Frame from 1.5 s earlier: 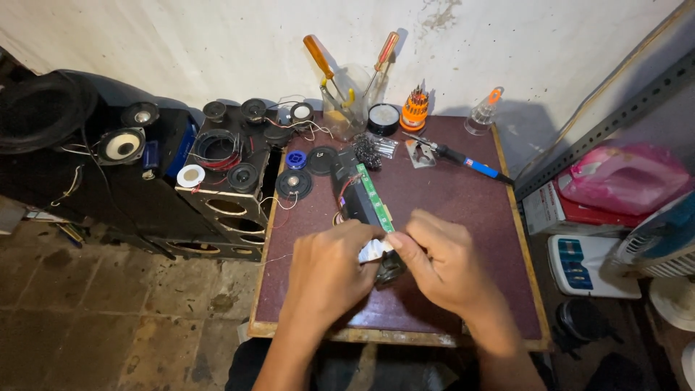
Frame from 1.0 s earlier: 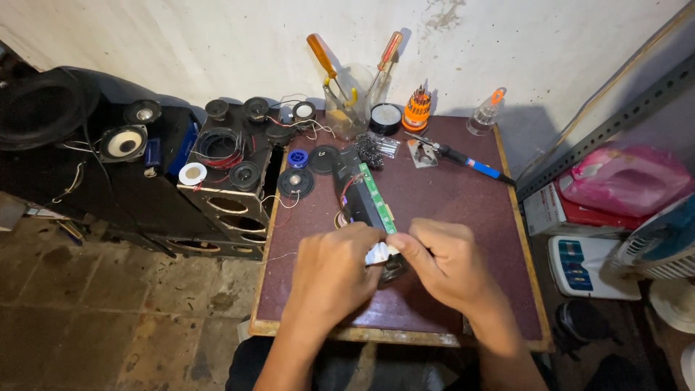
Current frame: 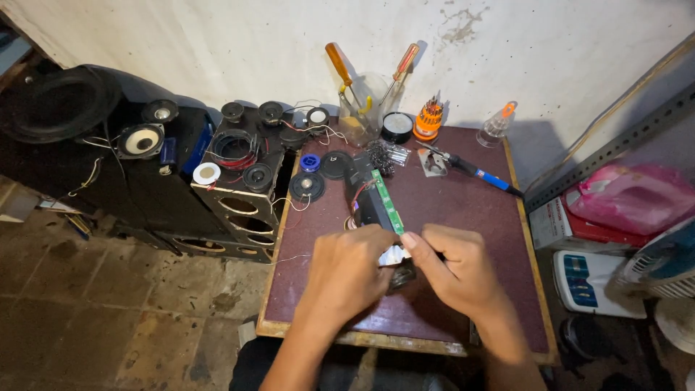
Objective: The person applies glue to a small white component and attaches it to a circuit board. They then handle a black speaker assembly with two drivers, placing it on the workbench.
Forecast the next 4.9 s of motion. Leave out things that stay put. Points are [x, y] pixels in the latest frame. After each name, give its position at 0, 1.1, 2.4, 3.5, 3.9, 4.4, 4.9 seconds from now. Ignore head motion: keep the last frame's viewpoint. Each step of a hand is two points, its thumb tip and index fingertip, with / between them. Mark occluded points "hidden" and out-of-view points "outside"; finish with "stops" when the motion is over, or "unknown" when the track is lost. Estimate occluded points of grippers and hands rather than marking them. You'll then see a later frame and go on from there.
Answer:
small white glue tube: [391, 255] [382, 251] [394, 255] hidden hidden [374, 96] [374, 96]
left hand: [379, 264]/[384, 253] [400, 258]/[409, 234] [418, 259]/[422, 241] [306, 186]/[299, 190] [328, 189]/[327, 188] [395, 256]/[354, 164] [402, 266]/[361, 165]
right hand: [409, 239]/[440, 267] [431, 215]/[435, 261] [431, 225]/[436, 266] [375, 57]/[392, 64] [377, 102]/[375, 93] [397, 221]/[386, 181] [396, 231]/[383, 173]

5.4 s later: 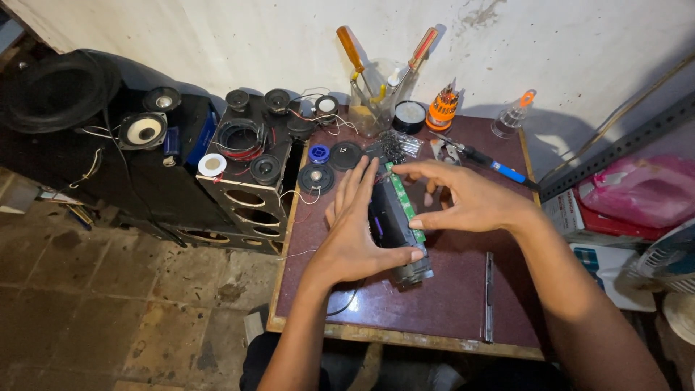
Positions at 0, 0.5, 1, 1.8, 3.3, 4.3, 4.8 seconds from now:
black speaker housing with green circuit board: [395, 218] [395, 218] [397, 218] [397, 217] [401, 210] [408, 208] [409, 208]
left hand: [420, 266]/[375, 160] [420, 266]/[374, 158] [421, 265]/[375, 157] [423, 264]/[374, 157] [370, 167]/[360, 147] [396, 202]/[352, 168] [396, 202]/[340, 166]
right hand: [412, 228]/[396, 169] [410, 228]/[394, 169] [412, 183]/[407, 180] [403, 177]/[401, 183] [443, 236]/[450, 216] [451, 210]/[451, 205] [450, 210]/[458, 196]

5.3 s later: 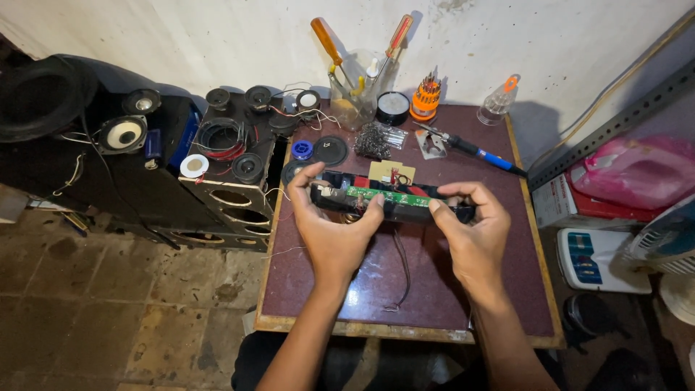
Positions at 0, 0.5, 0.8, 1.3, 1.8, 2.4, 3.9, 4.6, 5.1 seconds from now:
left hand: [377, 197]/[315, 162] [376, 196]/[315, 161] [378, 196]/[319, 162] [373, 201]/[329, 166] [353, 202]/[321, 167] [346, 206]/[315, 179] stops

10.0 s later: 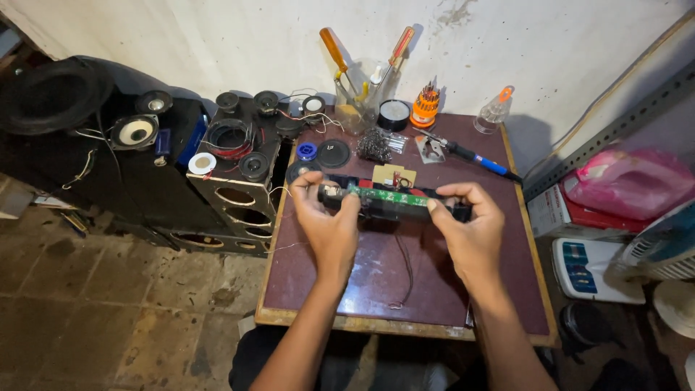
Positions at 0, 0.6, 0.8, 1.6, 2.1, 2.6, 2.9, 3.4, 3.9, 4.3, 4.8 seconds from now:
black speaker housing with green circuit board: [393, 200] [388, 199] [391, 201] [395, 209] [398, 208] [400, 207] [400, 209] stops
left hand: [353, 201]/[321, 178] [336, 186]/[315, 155] [342, 194]/[319, 155] [347, 213]/[333, 158] [348, 217]/[340, 162] [342, 220]/[343, 172] [342, 225]/[350, 180] [338, 231]/[352, 189] [338, 229]/[352, 196] [338, 230]/[354, 200] [339, 230]/[355, 202]
right hand: [432, 205]/[439, 191] [438, 203]/[443, 176] [444, 216]/[447, 175] [453, 238]/[447, 189] [461, 235]/[458, 204] [462, 247]/[459, 226] [462, 251]/[459, 231] [460, 257]/[458, 238] [460, 263]/[455, 243] [456, 263]/[470, 194] [424, 266]/[445, 182]

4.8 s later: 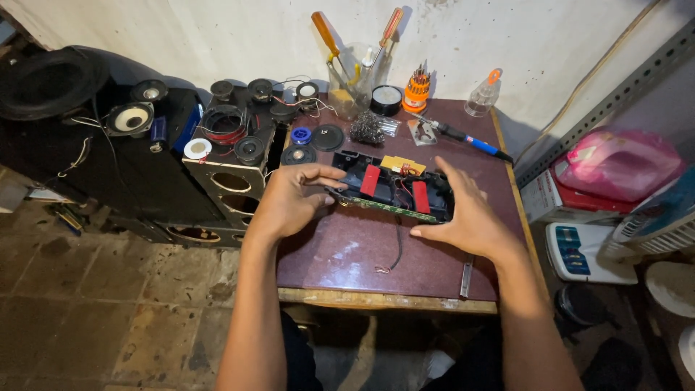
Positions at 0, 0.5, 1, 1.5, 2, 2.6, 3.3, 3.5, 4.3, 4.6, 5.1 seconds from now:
black speaker housing with green circuit board: [392, 187] [401, 184] [408, 184] [408, 180] [410, 178] [401, 188] stops
slim metal utility knife: [467, 272] [467, 272] [467, 272] [467, 272] [467, 272] [467, 272] [467, 272] [478, 239] [349, 49] [358, 48] hidden
left hand: [333, 204]/[348, 175] [340, 199]/[354, 171] [347, 197]/[359, 165] [347, 193]/[354, 164] [343, 186]/[351, 157] [337, 172]/[326, 140] [381, 188]/[341, 140] [375, 186]/[333, 138] [350, 171]/[326, 131] [352, 175]/[338, 141] [355, 178]/[347, 164]
right hand: [417, 238]/[436, 157] [424, 230]/[443, 155] [431, 223]/[451, 156] [433, 222]/[459, 157] [439, 209]/[467, 152] [416, 236]/[456, 171] [465, 256]/[486, 247] [472, 250]/[487, 250] [380, 36]/[371, 49] [369, 41]/[369, 41] [484, 196]/[484, 185]

